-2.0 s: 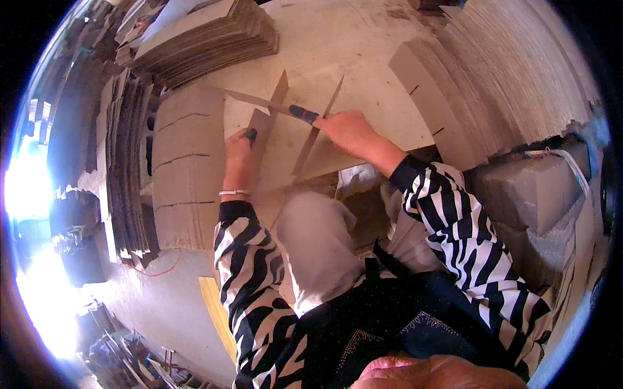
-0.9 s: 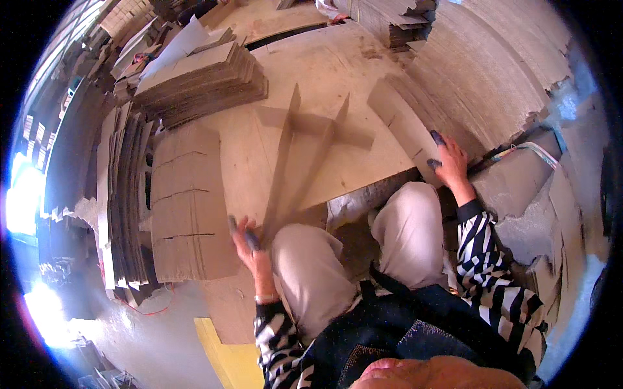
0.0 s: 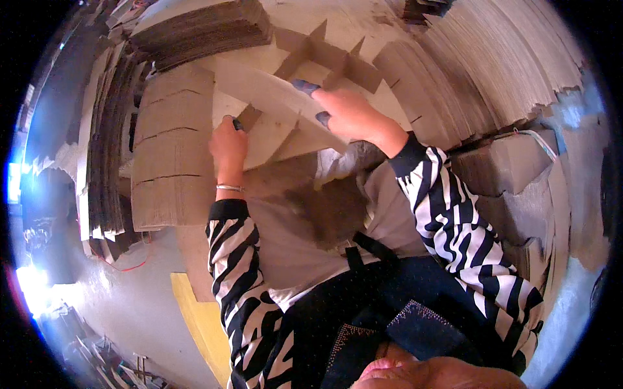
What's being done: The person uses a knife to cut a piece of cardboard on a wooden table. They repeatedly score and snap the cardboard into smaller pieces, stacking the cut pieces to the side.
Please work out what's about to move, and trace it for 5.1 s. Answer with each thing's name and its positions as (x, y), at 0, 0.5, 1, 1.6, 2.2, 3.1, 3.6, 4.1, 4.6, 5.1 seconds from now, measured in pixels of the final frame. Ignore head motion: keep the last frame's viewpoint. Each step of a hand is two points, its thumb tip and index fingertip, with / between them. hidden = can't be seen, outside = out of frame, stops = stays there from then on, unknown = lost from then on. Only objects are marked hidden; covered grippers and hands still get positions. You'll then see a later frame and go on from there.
long three-slot cardboard strip: (255, 109) (264, 89) (284, 83) (272, 89) (268, 87) (263, 89) (263, 91) (261, 96) (257, 97) (265, 93)
long three-slot cardboard strip: (297, 126) (311, 99) (321, 99) stops
short two-slot cardboard strip: (279, 102) (261, 110) (283, 108) (272, 114) (275, 109) (285, 124) (299, 108) stops
short two-slot cardboard strip: hidden hidden hidden hidden (414, 94) (397, 90) (309, 66) (304, 77) (289, 74) (294, 77)
short two-slot cardboard strip: hidden hidden hidden hidden hidden hidden hidden (314, 40) (324, 53) (324, 53)
left hand: (236, 131)/(233, 125) (271, 147)/(271, 139) (255, 120)/(253, 109) (238, 131)/(240, 118) (240, 128)/(237, 112) (243, 120)/(237, 110) (241, 121)/(239, 103) (244, 120)/(241, 105) (241, 121)/(236, 108) (246, 110)/(240, 94)
right hand: (324, 115)/(318, 101) (312, 127)/(297, 115) (329, 144)/(319, 134) (328, 137)/(310, 122) (323, 132)/(308, 122) (423, 121)/(424, 102) (336, 72)/(344, 66) (341, 87)/(337, 74) (333, 104)/(322, 93) (341, 102)/(327, 90)

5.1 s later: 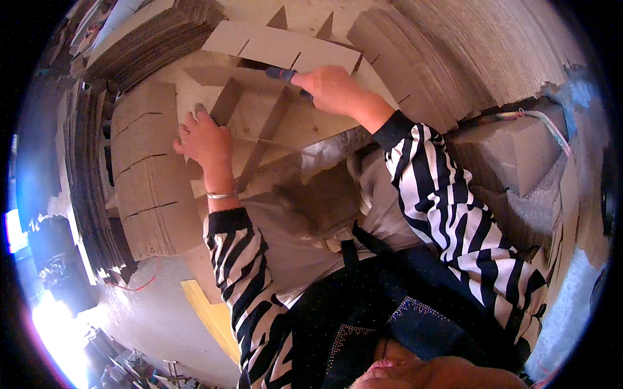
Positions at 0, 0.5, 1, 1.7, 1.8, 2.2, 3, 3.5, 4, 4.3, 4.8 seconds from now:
long three-slot cardboard strip: (227, 100) (218, 108) (233, 106) (74, 229) hidden hidden hidden hidden hidden hidden hidden
short two-slot cardboard strip: (251, 141) (251, 141) (253, 164) hidden hidden hidden hidden hidden hidden hidden hidden
short two-slot cardboard strip: (253, 80) (249, 91) (273, 107) hidden hidden hidden hidden hidden hidden hidden hidden
short two-slot cardboard strip: (280, 48) (280, 48) (256, 63) (245, 61) (233, 84) (232, 86) (185, 85) (222, 98) (228, 95) (232, 89) (222, 99)
long three-slot cardboard strip: hidden hidden hidden hidden hidden (137, 179) (177, 146) (239, 136) (249, 141) (251, 135) (251, 134)
long three-slot cardboard strip: hidden hidden hidden hidden hidden hidden (138, 180) (138, 180) (138, 180) (138, 181) (210, 137)
left hand: (210, 126)/(200, 110) (260, 134)/(261, 117) (242, 147)/(230, 142) (79, 262)/(67, 245) (50, 271)/(37, 254) (74, 235)/(61, 215) (176, 147)/(174, 144) (236, 138)/(241, 135) (201, 128)/(196, 122) (155, 156)/(143, 154) (197, 144)/(201, 134)
right hand: (313, 94)/(295, 84) (299, 103)/(291, 99) (307, 77)/(312, 71) (337, 51)/(325, 30) (322, 69)/(308, 55) (312, 81)/(307, 72) (275, 103)/(268, 99) (273, 110)/(257, 105) (285, 110)/(270, 95) (291, 103)/(265, 86) (272, 110)/(260, 105)

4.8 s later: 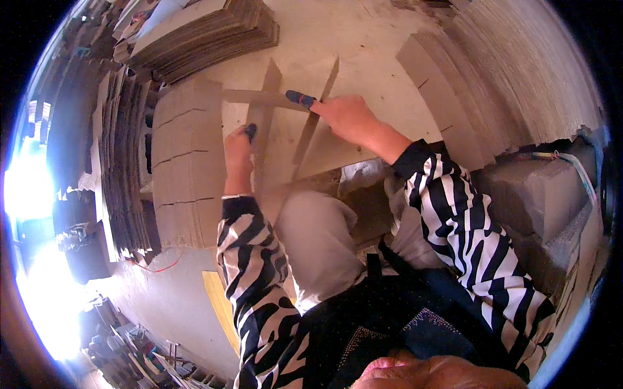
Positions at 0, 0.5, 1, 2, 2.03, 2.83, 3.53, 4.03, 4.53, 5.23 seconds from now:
short two-slot cardboard strip: (282, 100) (321, 77) (313, 88) stops
long three-slot cardboard strip: (306, 139) (320, 133) (320, 133) (320, 133) (288, 166) (315, 143) (315, 143) (315, 143) (315, 143) (301, 149)
long three-slot cardboard strip: (261, 131) (285, 117) (285, 117) (285, 117) (285, 117) (273, 111) (279, 103) (263, 112) (267, 122) (254, 129)
short two-slot cardboard strip: (433, 97) (433, 97) (434, 89) (264, 141) (264, 143) (270, 148) (272, 185) stops
short two-slot cardboard strip: hidden hidden hidden (432, 113) (432, 113) (432, 113) (445, 99) (340, 67) (291, 124) (280, 116)
left hand: (247, 136)/(252, 127) (259, 154)/(248, 134) (253, 186)/(246, 170) (260, 159)/(255, 151) (271, 167)/(266, 160) (254, 157)/(251, 147) (241, 154)/(230, 139) (242, 150)/(236, 140) (252, 143)/(248, 130) (294, 148)/(295, 127)
right hand: (327, 118)/(315, 110) (358, 98)/(353, 84) (475, 122)/(475, 107) (303, 118)/(291, 112) (301, 117)/(289, 111) (335, 163)/(319, 150) (448, 139)/(460, 108) (398, 103)/(402, 90) (348, 128)/(327, 113) (339, 120)/(317, 107)

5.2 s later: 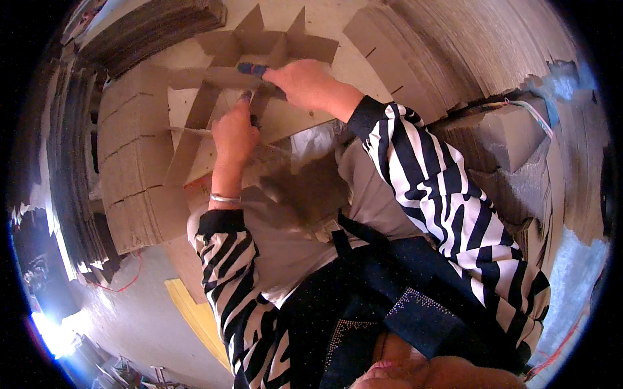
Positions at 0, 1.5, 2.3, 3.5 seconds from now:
short two-slot cardboard strip: (268, 44) (254, 38) hidden hidden
long three-slot cardboard strip: (202, 107) (206, 102) (27, 160) hidden
short two-slot cardboard strip: (382, 60) (382, 60) (386, 51) (280, 13)
long three-slot cardboard strip: hidden (128, 162) (128, 162) (196, 101)
left hand: (245, 123)/(245, 101) (170, 138)/(164, 130) (49, 189)/(37, 168) (179, 114)/(180, 111)
right hand: (289, 89)/(267, 78) (319, 70)/(316, 63) (423, 85)/(432, 75) (350, 61)/(344, 48)

